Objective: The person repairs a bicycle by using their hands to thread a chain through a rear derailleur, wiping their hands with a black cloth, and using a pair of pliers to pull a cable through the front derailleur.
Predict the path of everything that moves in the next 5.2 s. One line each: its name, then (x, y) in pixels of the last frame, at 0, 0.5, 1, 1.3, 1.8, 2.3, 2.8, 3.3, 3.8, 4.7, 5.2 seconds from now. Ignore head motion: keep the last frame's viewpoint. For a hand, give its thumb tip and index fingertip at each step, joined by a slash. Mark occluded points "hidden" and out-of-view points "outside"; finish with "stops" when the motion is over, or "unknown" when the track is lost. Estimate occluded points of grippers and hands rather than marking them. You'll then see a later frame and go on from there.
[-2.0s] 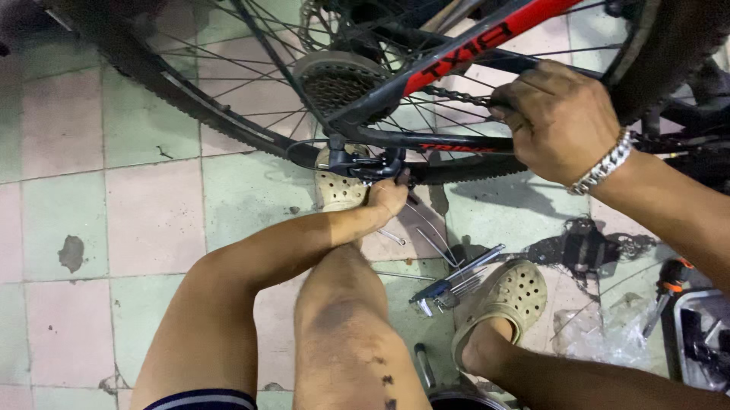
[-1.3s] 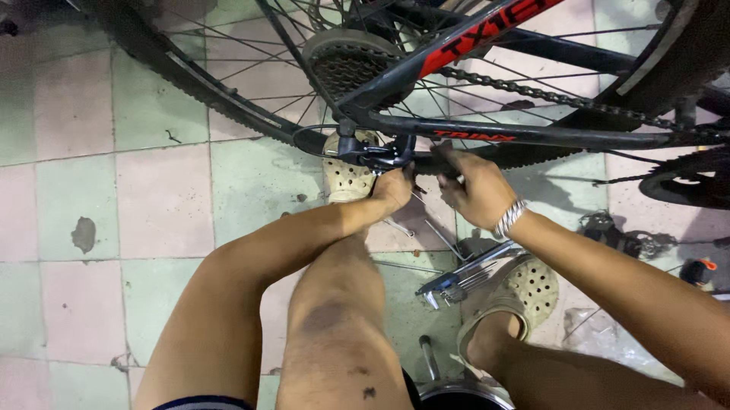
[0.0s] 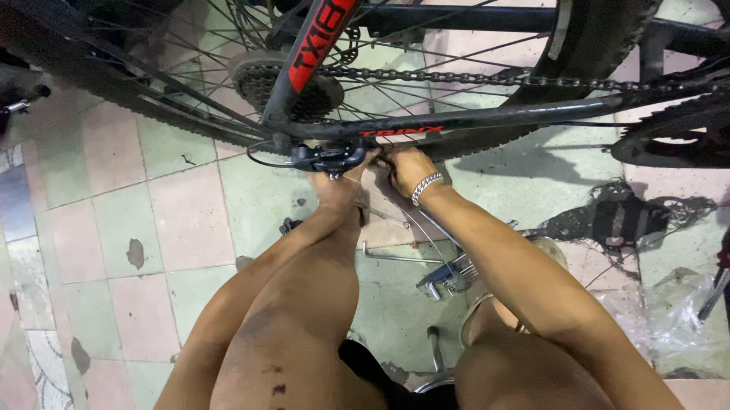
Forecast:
bicycle chain: (490, 79) (487, 76) (487, 81) (383, 84) (380, 81) (502, 98) (490, 76) (466, 80) (464, 82) (466, 89) (464, 89)
black rear derailleur: (328, 157) (328, 156) (334, 156) (342, 149) (337, 150) (332, 150) (326, 152) (320, 154) (323, 155) (282, 156) (282, 156)
left hand: (372, 154)/(346, 141) (374, 155)/(347, 144) (366, 157)/(352, 151) (364, 159)/(358, 151) (366, 157)/(352, 145) (362, 154)/(353, 145) (374, 156)/(355, 148) (372, 158)/(354, 152) (372, 157)/(354, 152) (356, 224)/(354, 212) (610, 85)/(610, 93)
right hand: (393, 169)/(388, 159) (390, 169)/(389, 164) (387, 193)/(385, 164) (392, 105)/(390, 71) (406, 99)/(393, 78) (386, 119)/(379, 70) (633, 159)/(671, 141) outside outside outside outside

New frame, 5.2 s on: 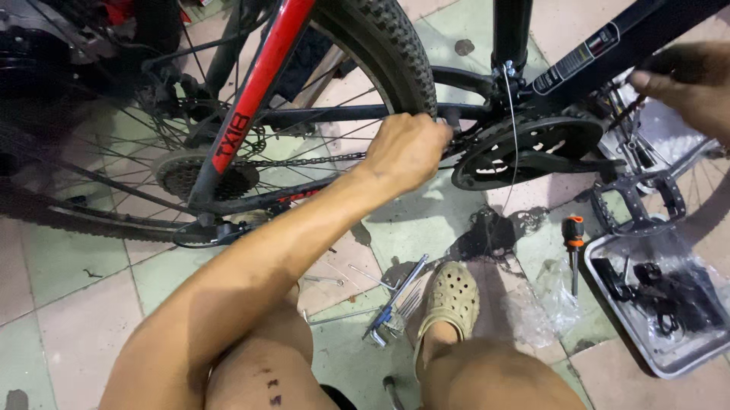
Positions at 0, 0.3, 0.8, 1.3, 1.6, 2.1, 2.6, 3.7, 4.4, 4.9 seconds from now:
bicycle chain: (354, 157) (450, 85) (439, 139) (428, 148) (421, 155) (380, 168) (324, 183) (350, 158) stops
left hand: (436, 140)/(439, 145) (437, 86)/(435, 79) (430, 150)/(421, 145) (418, 160)/(413, 150) (401, 164)/(398, 156) (374, 190)/(371, 175) (309, 192)/(299, 182) (390, 245)/(388, 241) (394, 225)/(395, 226) (418, 232)/(414, 240)
right hand: (637, 84)/(647, 83) (624, 92)/(631, 90) (629, 105)/(632, 91) (600, 134)/(598, 121) (614, 126)/(609, 102) (345, 248)/(339, 223) (290, 234)/(291, 223) (371, 248)/(365, 221) (452, 202)/(456, 195) (476, 184)/(480, 180)

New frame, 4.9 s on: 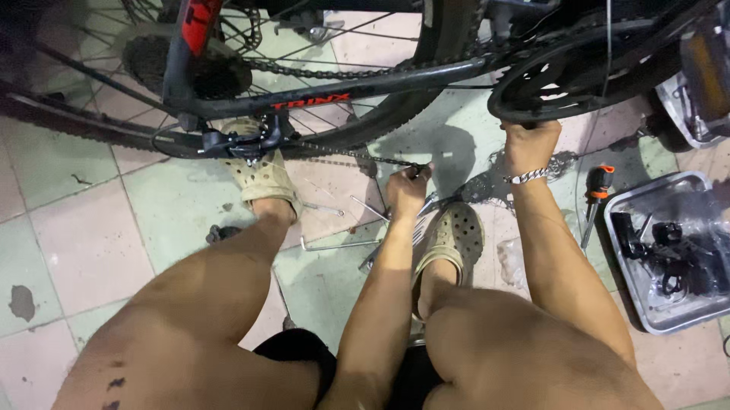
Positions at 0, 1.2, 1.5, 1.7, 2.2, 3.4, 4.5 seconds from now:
left hand: (429, 166)/(422, 174) (449, 118)/(451, 140) (449, 118)/(450, 142) (446, 124)/(451, 140) (444, 124)/(446, 141) (417, 145)/(405, 129) (427, 153)/(427, 140)
right hand: (504, 115)/(509, 110) (466, 122)/(469, 117) (470, 125)/(468, 120) (477, 126)/(473, 122) (460, 134)/(462, 128) (426, 148)/(424, 142) (439, 148)/(436, 146)

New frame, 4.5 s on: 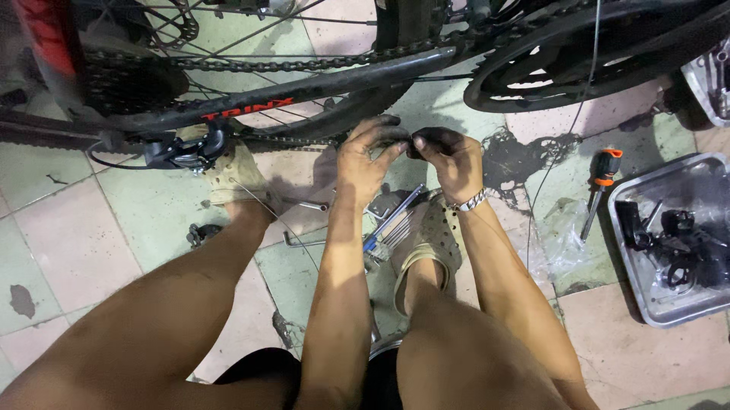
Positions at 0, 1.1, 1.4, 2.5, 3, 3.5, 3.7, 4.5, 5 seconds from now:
bicycle chain: (325, 64) (327, 62) (323, 61) (328, 58) (324, 61) (320, 61) (323, 53) (322, 39) (350, 57)
left hand: (404, 149)/(404, 134) (400, 151)/(397, 139) (403, 151)/(397, 138) (399, 147)/(398, 136) (399, 159)/(398, 143) (378, 149)/(373, 140) (338, 141)/(326, 132) (356, 177)/(352, 163) (342, 166)/(348, 163)
right hand: (418, 142)/(416, 138) (415, 143)/(413, 140) (420, 141)/(414, 139) (421, 138)/(417, 141) (410, 147)/(408, 148) (399, 140)/(395, 142) (395, 142)/(392, 144) (390, 169)/(388, 161) (392, 178)/(407, 147)

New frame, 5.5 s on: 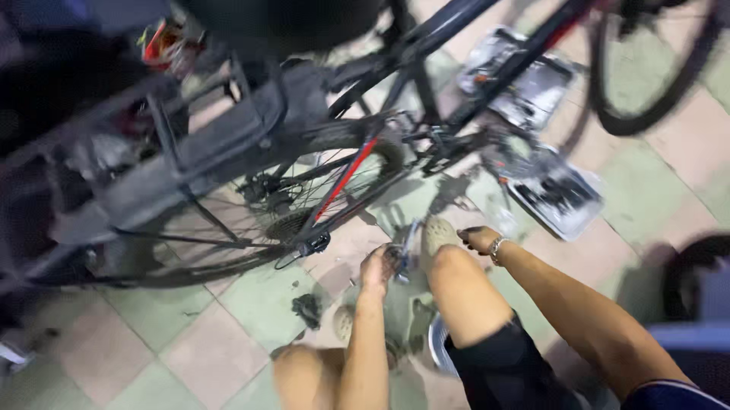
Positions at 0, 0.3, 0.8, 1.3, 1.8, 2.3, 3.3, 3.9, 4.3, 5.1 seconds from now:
left hand: (383, 245)/(390, 245) (394, 309)/(402, 306) (652, 285)/(649, 291) outside outside unknown
right hand: (458, 232)/(461, 236) (565, 311)/(550, 303) outside outside outside outside outside outside outside outside

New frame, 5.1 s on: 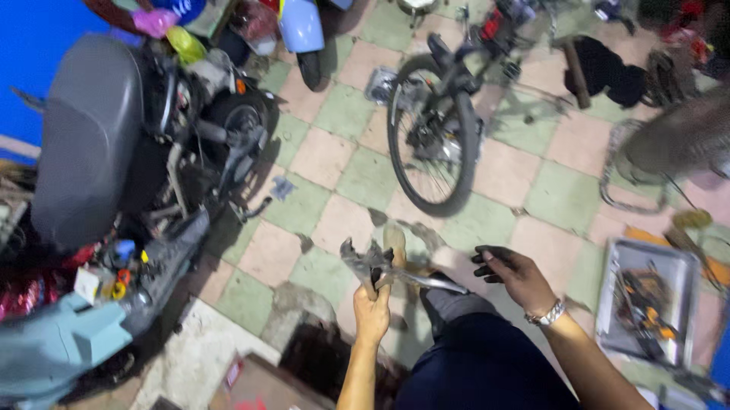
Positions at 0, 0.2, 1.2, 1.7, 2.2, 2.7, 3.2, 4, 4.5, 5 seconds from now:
metal locking pliers: (382, 268) (342, 178) outside outside outside outside outside stops
black cloth: (607, 71) (607, 71) (607, 71) (607, 71) (607, 71) (607, 71) (607, 71) (579, 54) outside outside
left hand: (387, 281)/(391, 279) (348, 185)/(344, 186) outside outside outside outside (595, 19)/(599, 27) outside outside outside
right hand: (489, 257)/(478, 253) (429, 153)/(430, 153) outside outside outside outside outside outside outside outside

